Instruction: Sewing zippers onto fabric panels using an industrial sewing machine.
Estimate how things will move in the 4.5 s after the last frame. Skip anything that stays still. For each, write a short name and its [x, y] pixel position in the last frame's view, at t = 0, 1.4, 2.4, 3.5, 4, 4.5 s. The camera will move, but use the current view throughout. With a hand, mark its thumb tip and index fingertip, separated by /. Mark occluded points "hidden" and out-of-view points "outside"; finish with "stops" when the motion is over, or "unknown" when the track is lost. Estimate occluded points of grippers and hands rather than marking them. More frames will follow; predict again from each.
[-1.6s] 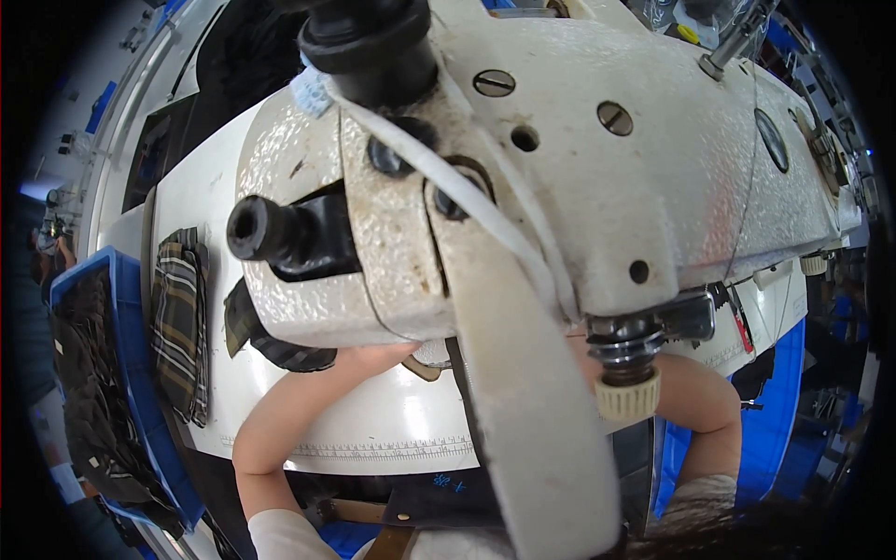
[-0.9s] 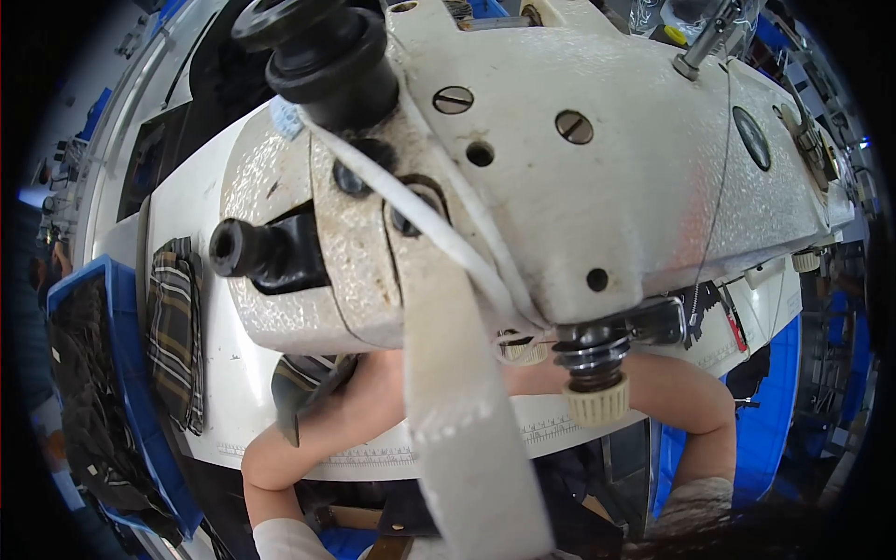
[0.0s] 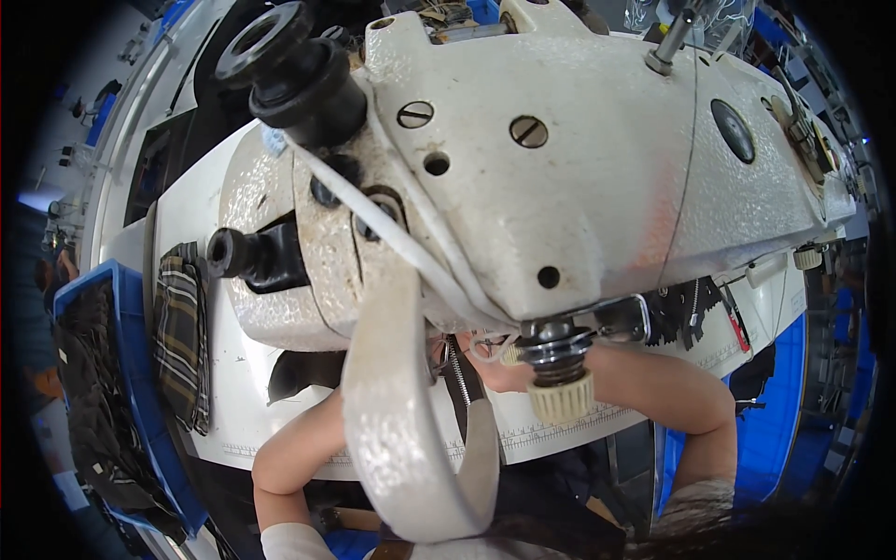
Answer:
plaid and dark brown fabric panel with zipper: [315, 371] [316, 379] [341, 370] [348, 384] [466, 388] [460, 393]
left hand: [432, 331]/[407, 315] [415, 397]/[439, 348] [431, 369]/[439, 336] [425, 386]/[460, 356] [414, 354]/[429, 322] [412, 386]/[436, 353]
right hand: [492, 353]/[499, 348] [497, 395]/[490, 378] [500, 366]/[508, 364] [499, 389]/[500, 371] [492, 363]/[502, 359] [496, 385]/[499, 375]

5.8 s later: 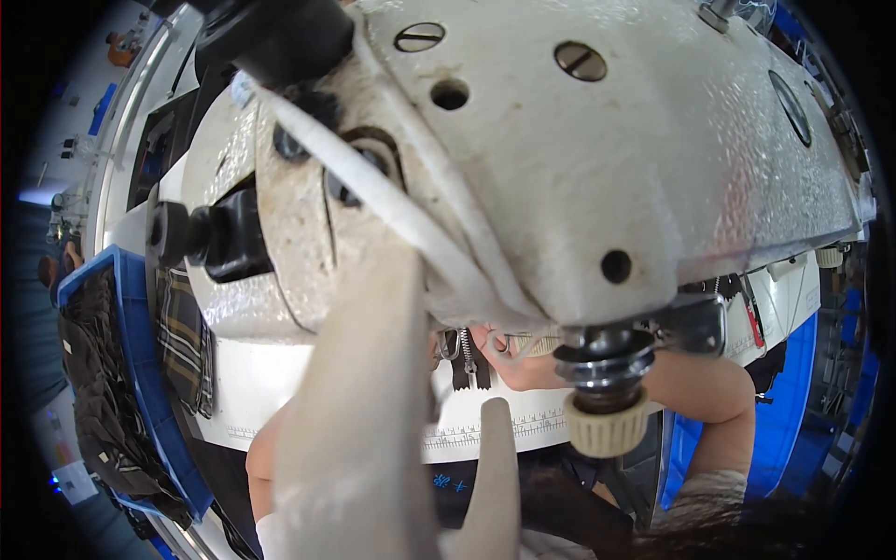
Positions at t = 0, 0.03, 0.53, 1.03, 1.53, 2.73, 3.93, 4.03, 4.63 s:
plaid and dark brown fabric panel with zipper: [466, 358] [465, 359] [456, 361] [457, 366] [453, 351] [467, 340] hidden hidden [310, 343]
left hand: [434, 327]/[443, 299] [436, 325]/[445, 296] [424, 317]/[424, 306] [417, 328]/[431, 316] [422, 319]/[434, 297] [386, 295]/[387, 281] [413, 307]/[414, 293] [418, 307]/[419, 292] [450, 329]/[464, 312]

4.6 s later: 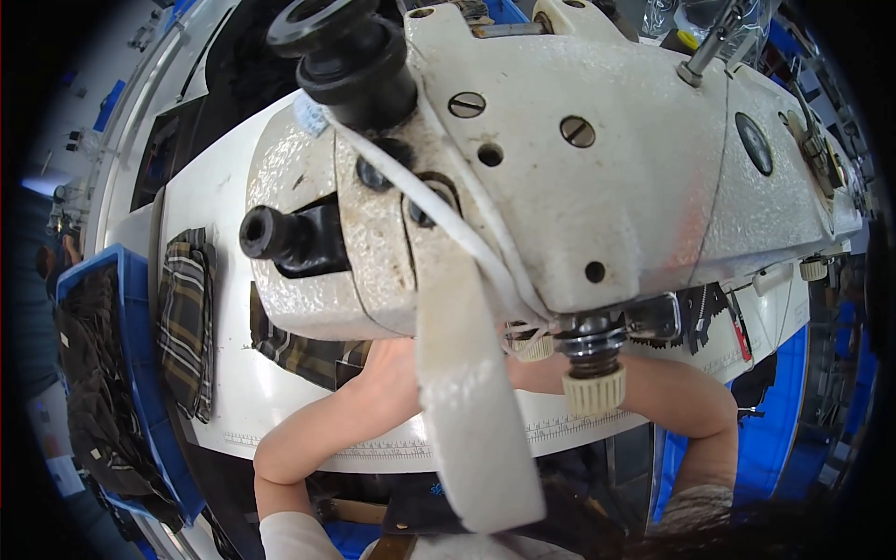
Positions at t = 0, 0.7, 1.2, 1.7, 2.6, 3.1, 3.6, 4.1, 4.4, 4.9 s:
plaid and dark brown fabric panel with zipper: [315, 353] [324, 316] [338, 315] [348, 305] [350, 251] [331, 293] [299, 320] [301, 351] [304, 352] [304, 358]
left hand: [450, 344]/[464, 328] [446, 333]/[454, 314] [467, 348]/[464, 306] [371, 356]/[408, 346] [459, 254]/[458, 224] [411, 339]/[425, 303] [428, 339]/[441, 313] [440, 341]/[456, 312] [430, 345]/[446, 316] [440, 344]/[454, 316]
right hand: [505, 361]/[514, 356] [507, 335]/[484, 316] [501, 313]/[490, 299] [492, 329]/[495, 323] [484, 342]/[486, 334] [493, 341]/[488, 326] [509, 358]/[497, 339] [515, 371]/[520, 360] [505, 365]/[512, 357] [503, 365]/[509, 356]

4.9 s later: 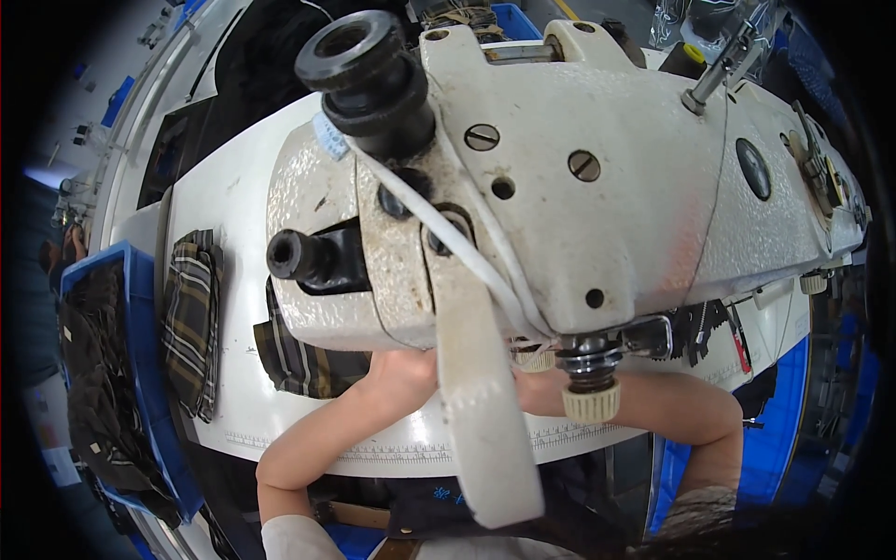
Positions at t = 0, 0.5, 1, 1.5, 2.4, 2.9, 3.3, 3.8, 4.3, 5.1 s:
plaid and dark brown fabric panel with zipper: [311, 361] [312, 358] [314, 353] [309, 340] [320, 328] [325, 324] [325, 323] [334, 469] [388, 488] [495, 506]
left hand: [446, 351]/[460, 324] [446, 360]/[456, 337] [445, 356]/[456, 339] [439, 349]/[458, 323] [437, 340]/[454, 316] [445, 341]/[458, 319] [444, 334]/[457, 314] [314, 450]/[311, 412] [308, 470]/[263, 416] [459, 495]/[470, 478]
right hand: [507, 374]/[513, 365] [515, 358]/[525, 359] [516, 369]/[517, 362] [502, 357]/[504, 343] [507, 354]/[507, 339] [502, 347]/[501, 337] [509, 339]/[515, 332] [433, 511]/[413, 420] [461, 481]/[450, 442] [502, 513]/[489, 483]

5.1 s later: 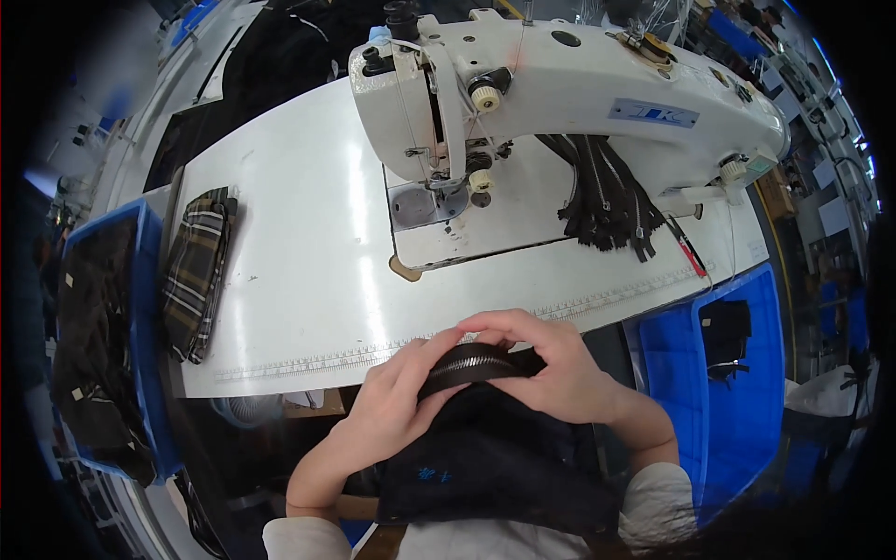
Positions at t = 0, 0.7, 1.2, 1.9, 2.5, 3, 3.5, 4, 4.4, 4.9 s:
plaid and dark brown fabric panel with zipper: [473, 370] [463, 377] [451, 375] [470, 382] [481, 387] [478, 380] [476, 377] [480, 376] [493, 357] [644, 338]
left hand: [439, 377]/[445, 329] [428, 380]/[446, 367] [450, 370]/[445, 356] [458, 388]/[465, 382] [467, 403]/[469, 392] [463, 381]/[463, 379] [466, 384]/[464, 364] [471, 383]/[469, 364] [465, 392]/[470, 371] [621, 398]/[646, 339]
right hand: [481, 378]/[463, 328] [489, 375]/[472, 350] [476, 377]/[469, 364] [490, 369]/[491, 355] [496, 378]/[514, 372] [491, 374]/[507, 370] [493, 374]/[506, 367] [494, 373]/[514, 360] [515, 348]/[519, 328] [602, 395]/[644, 346]

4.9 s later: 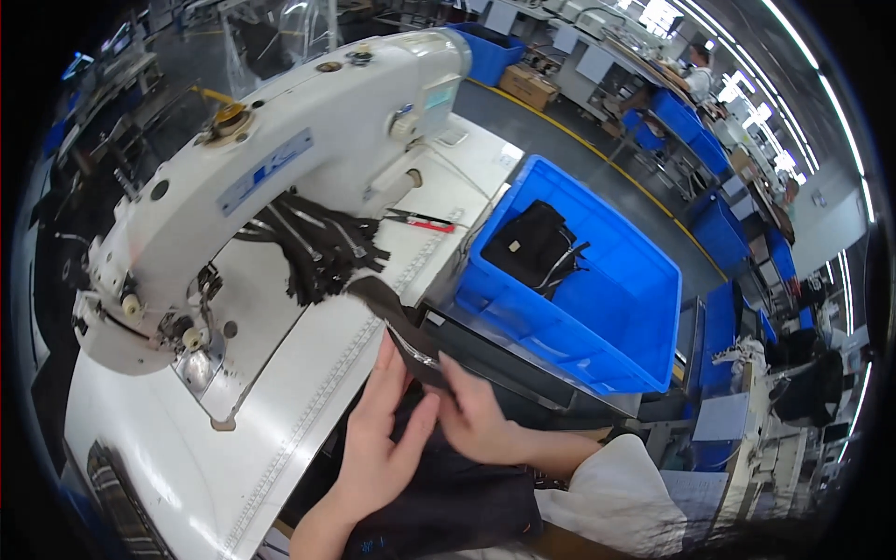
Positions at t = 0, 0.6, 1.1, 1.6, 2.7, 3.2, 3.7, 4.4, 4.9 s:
plaid and dark brown fabric panel with zipper: [406, 339] [538, 236] [541, 241] [526, 236] stops
dark zipper with metal teeth: hidden hidden hidden hidden [263, 331] [302, 391] [295, 379] [287, 383] [287, 403]
plaid fabric panel: [123, 504] [123, 504] [123, 504] [123, 504] [123, 504] [123, 504] [124, 522] [177, 448] [185, 444]
left hand: [425, 402]/[404, 341] [347, 416]/[354, 393] [352, 435]/[360, 412] [296, 460]/[311, 460] [274, 383]/[304, 363] [370, 485]/[389, 489] [130, 502]/[123, 500] [238, 450]/[220, 439] [240, 434]/[222, 402]
right hand: [427, 400]/[420, 339] [568, 278]/[544, 250] [495, 285]/[506, 254] [328, 254]/[330, 247] [304, 412]/[276, 390] [286, 344]/[245, 321] [306, 364]/[266, 358] [299, 371]/[253, 366] [291, 388]/[263, 389]

